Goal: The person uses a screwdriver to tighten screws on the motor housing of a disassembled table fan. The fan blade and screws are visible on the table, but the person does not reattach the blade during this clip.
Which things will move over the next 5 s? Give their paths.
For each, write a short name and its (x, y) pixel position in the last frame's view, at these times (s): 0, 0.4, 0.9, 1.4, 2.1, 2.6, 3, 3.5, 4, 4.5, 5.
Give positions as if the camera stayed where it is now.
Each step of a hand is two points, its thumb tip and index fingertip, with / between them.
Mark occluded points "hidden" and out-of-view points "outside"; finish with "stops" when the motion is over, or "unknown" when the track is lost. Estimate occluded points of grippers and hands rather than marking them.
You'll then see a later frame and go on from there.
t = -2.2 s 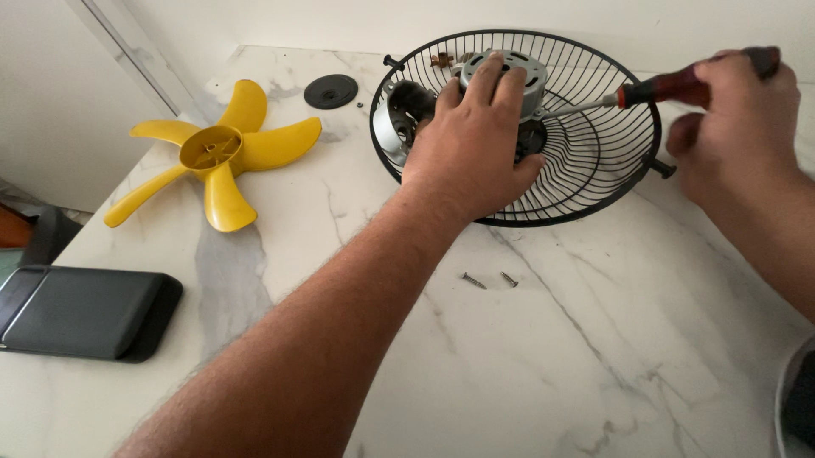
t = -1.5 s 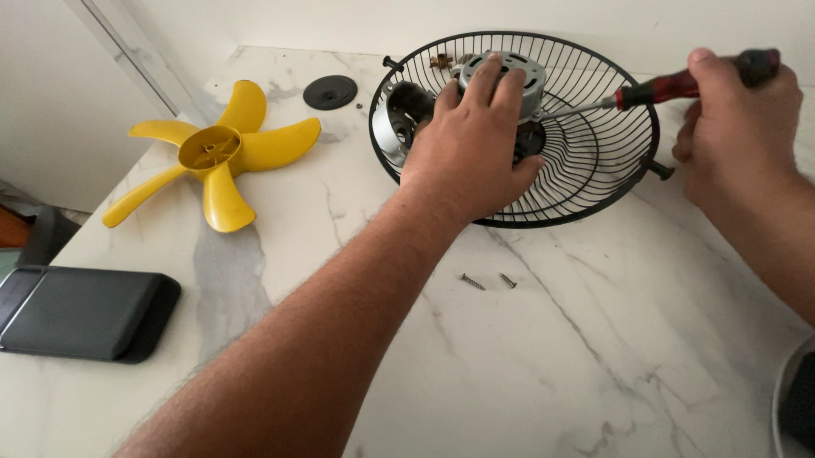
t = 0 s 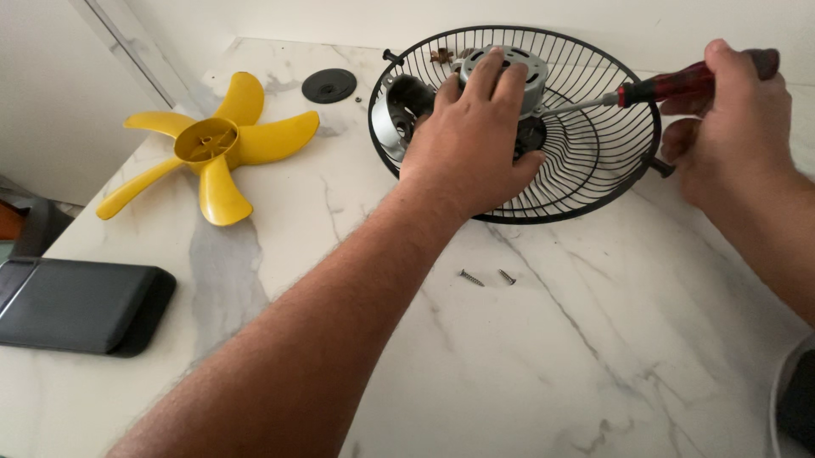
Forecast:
red and black screwdriver: (651, 90) (649, 89) (649, 92) (646, 93) (641, 97) (638, 100) (638, 96) (636, 93) (631, 100) (634, 104) (633, 109)
left hand: (532, 163)/(513, 69) (534, 164)/(512, 68) (533, 162)/(512, 67) (530, 162)/(514, 66) (536, 168)/(508, 69) (533, 169)/(510, 66) (533, 170)/(507, 70) (534, 162)/(504, 67) (524, 164)/(500, 68) (522, 165)/(490, 70) (519, 171)/(495, 78)
right hand: (713, 62)/(699, 81) (706, 59)/(690, 80) (730, 57)/(707, 81) (719, 62)/(706, 82) (695, 56)/(687, 83) (700, 57)/(692, 84) (695, 75)/(691, 78) (697, 76)/(694, 70) (687, 75)/(674, 85) (684, 79)/(665, 96) (673, 95)/(658, 105)

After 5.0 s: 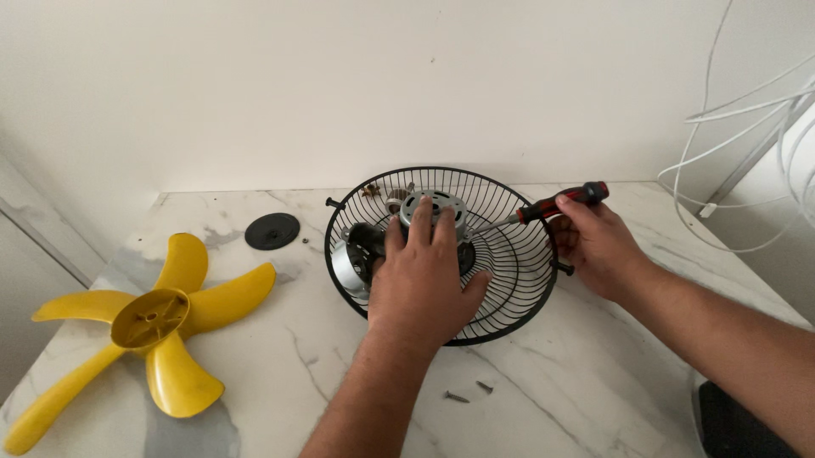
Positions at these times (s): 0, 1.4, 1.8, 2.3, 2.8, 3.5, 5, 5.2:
right hand: (562, 199)/(553, 206) (575, 184)/(565, 183) (587, 191)/(578, 188) (584, 193)/(578, 195) (580, 188)/(575, 202) (580, 194)/(571, 207) (572, 185)/(564, 208) (575, 191)/(560, 200)

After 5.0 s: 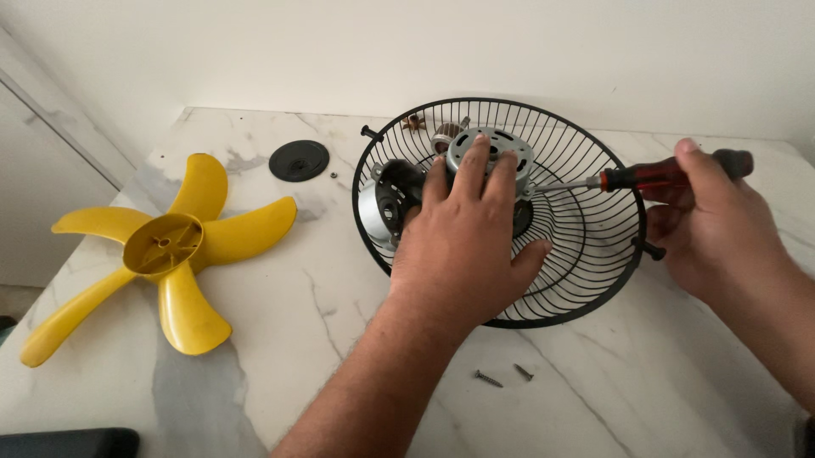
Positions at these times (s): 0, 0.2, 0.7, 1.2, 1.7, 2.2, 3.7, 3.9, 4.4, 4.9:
right hand: (682, 148)/(662, 178) (685, 156)/(659, 166) (689, 174)/(704, 143) (688, 167)/(680, 161) (679, 165)/(661, 170) (677, 156)/(658, 172) (684, 164)/(671, 172) (677, 159)/(665, 177) (667, 168)/(661, 169) (687, 152)/(680, 160)

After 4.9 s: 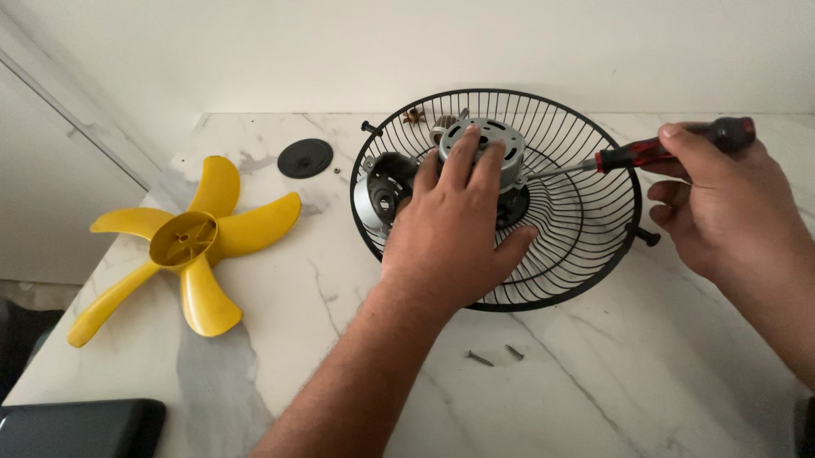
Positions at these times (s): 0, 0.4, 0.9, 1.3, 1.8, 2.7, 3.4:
right hand: (676, 132)/(671, 141) (691, 138)/(675, 140) (694, 135)/(674, 148) (698, 128)/(679, 144) (697, 129)/(679, 140) (687, 130)/(677, 138) (697, 132)/(682, 137)

